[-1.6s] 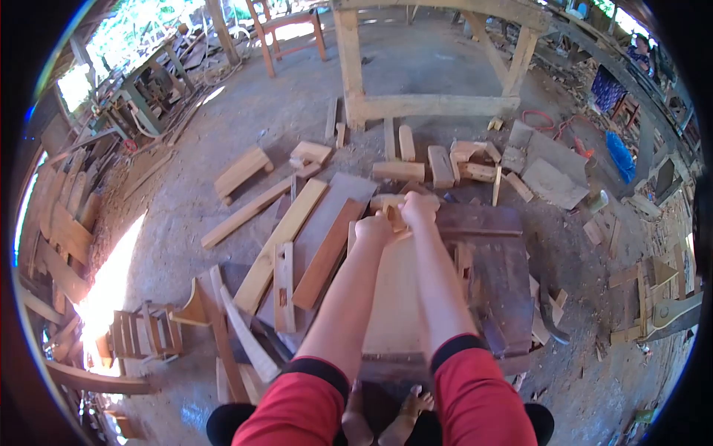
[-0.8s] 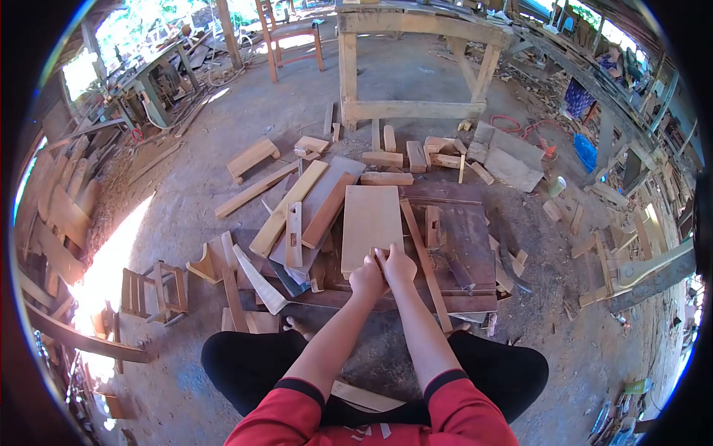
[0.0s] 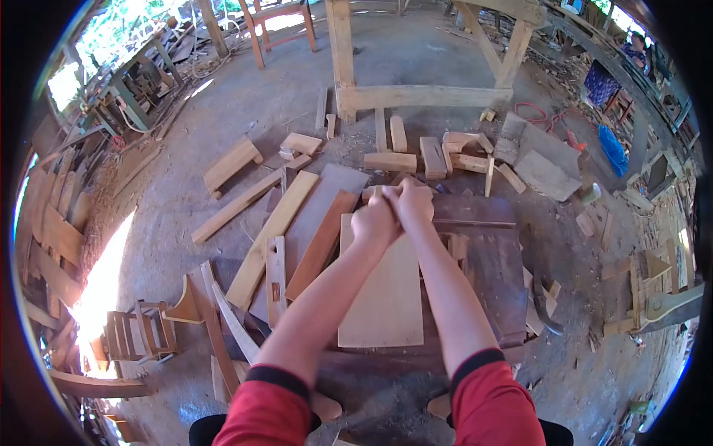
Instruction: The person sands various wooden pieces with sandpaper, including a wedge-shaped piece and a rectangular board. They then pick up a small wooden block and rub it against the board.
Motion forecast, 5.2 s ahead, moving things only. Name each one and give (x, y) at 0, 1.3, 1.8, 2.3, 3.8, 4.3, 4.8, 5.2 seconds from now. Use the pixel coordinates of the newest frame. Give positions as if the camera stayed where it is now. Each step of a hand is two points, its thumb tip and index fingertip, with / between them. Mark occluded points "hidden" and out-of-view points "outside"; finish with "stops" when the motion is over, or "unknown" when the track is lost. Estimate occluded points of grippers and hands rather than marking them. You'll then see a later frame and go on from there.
small wooden block: (390, 203) (393, 337) (392, 259) (377, 349) (353, 205) (338, 368) (351, 352) (362, 342)
left hand: (403, 225)/(378, 212) (408, 357)/(380, 331) (402, 275)/(385, 255) (394, 361)/(358, 333) (361, 217)/(346, 205) (350, 390)/(318, 367) (346, 369)/(334, 356) (342, 346)/(360, 355)
right hand: (387, 194)/(404, 197) (399, 320)/(411, 318) (391, 246)/(402, 249) (380, 329)/(393, 323) (352, 199)/(367, 198) (339, 352)/(354, 350) (368, 327)/(369, 321) (372, 331)/(379, 319)

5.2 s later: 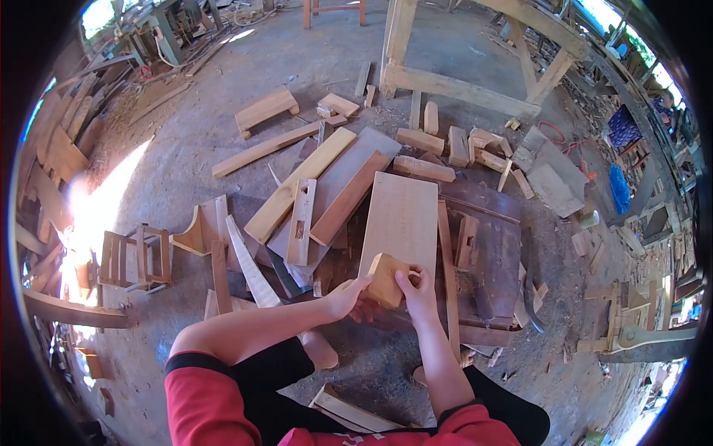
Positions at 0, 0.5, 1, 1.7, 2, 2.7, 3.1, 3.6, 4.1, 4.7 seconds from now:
small wooden block: (387, 281) (381, 278) (374, 286) (391, 248) (389, 292) (406, 258) (408, 233) (426, 246) (431, 185) (417, 294)
left hand: (372, 278)/(381, 295) (392, 305)/(358, 274) (384, 301)/(354, 269) (400, 266)/(371, 230) (386, 310)/(371, 273) (418, 271)/(389, 247) (404, 235)/(397, 221) (437, 267)/(410, 239) (433, 203)/(420, 187) (418, 317)/(402, 296)
right hand: (400, 271)/(403, 265) (391, 267)/(402, 259) (375, 264)/(388, 260) (393, 228)/(408, 227) (393, 278)/(406, 276) (408, 233)/(422, 241) (409, 209)/(424, 213) (427, 219)/(434, 227) (433, 174)/(440, 182) (421, 277)/(431, 279)

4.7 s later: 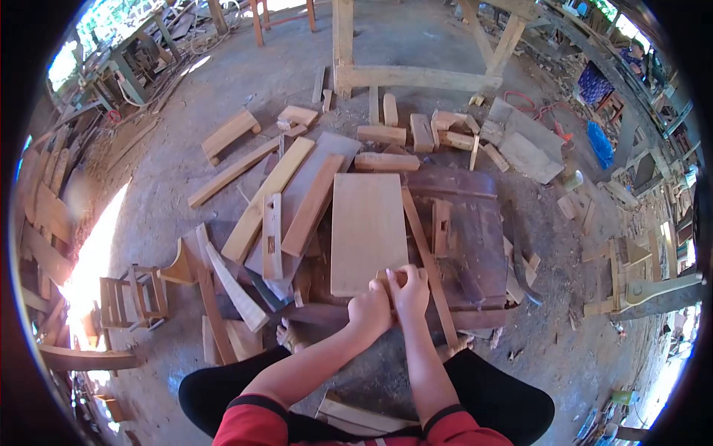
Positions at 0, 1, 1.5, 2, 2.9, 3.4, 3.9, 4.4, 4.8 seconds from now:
small wooden block: (389, 289) (370, 290) (368, 180) (369, 273) (356, 277) (353, 156) (347, 299) (334, 163) (356, 292)
left hand: (395, 312)/(375, 293) (379, 313)/(353, 297) (376, 196)/(355, 188) (379, 292)/(356, 279) (369, 304)/(336, 286) (359, 165)/(342, 164) (361, 314)/(332, 308) (345, 173)/(322, 164) (362, 304)/(342, 296)
right hand: (390, 272)/(402, 272) (373, 272)/(382, 272) (364, 169)/(372, 170) (373, 253)/(384, 251) (355, 272)/(367, 262) (349, 147)/(360, 149) (343, 283)/(356, 272) (330, 156)/(341, 157) (351, 276)/(364, 266)

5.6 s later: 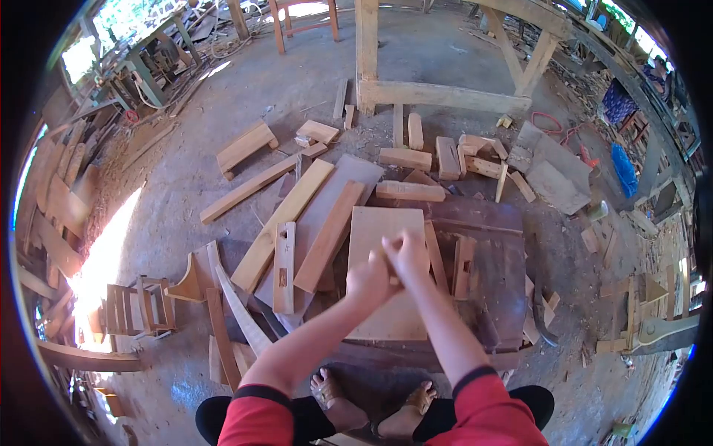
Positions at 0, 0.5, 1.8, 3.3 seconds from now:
small wooden block: (391, 261) (389, 291) (397, 190) (397, 328)
left hand: (406, 287)/(373, 262) (399, 303)/(372, 289) (412, 210)/(388, 201) (414, 352)/(381, 334)
right hand: (385, 241)/(400, 244) (384, 265)/(400, 267) (402, 179)/(409, 185) (398, 309)/(408, 306)

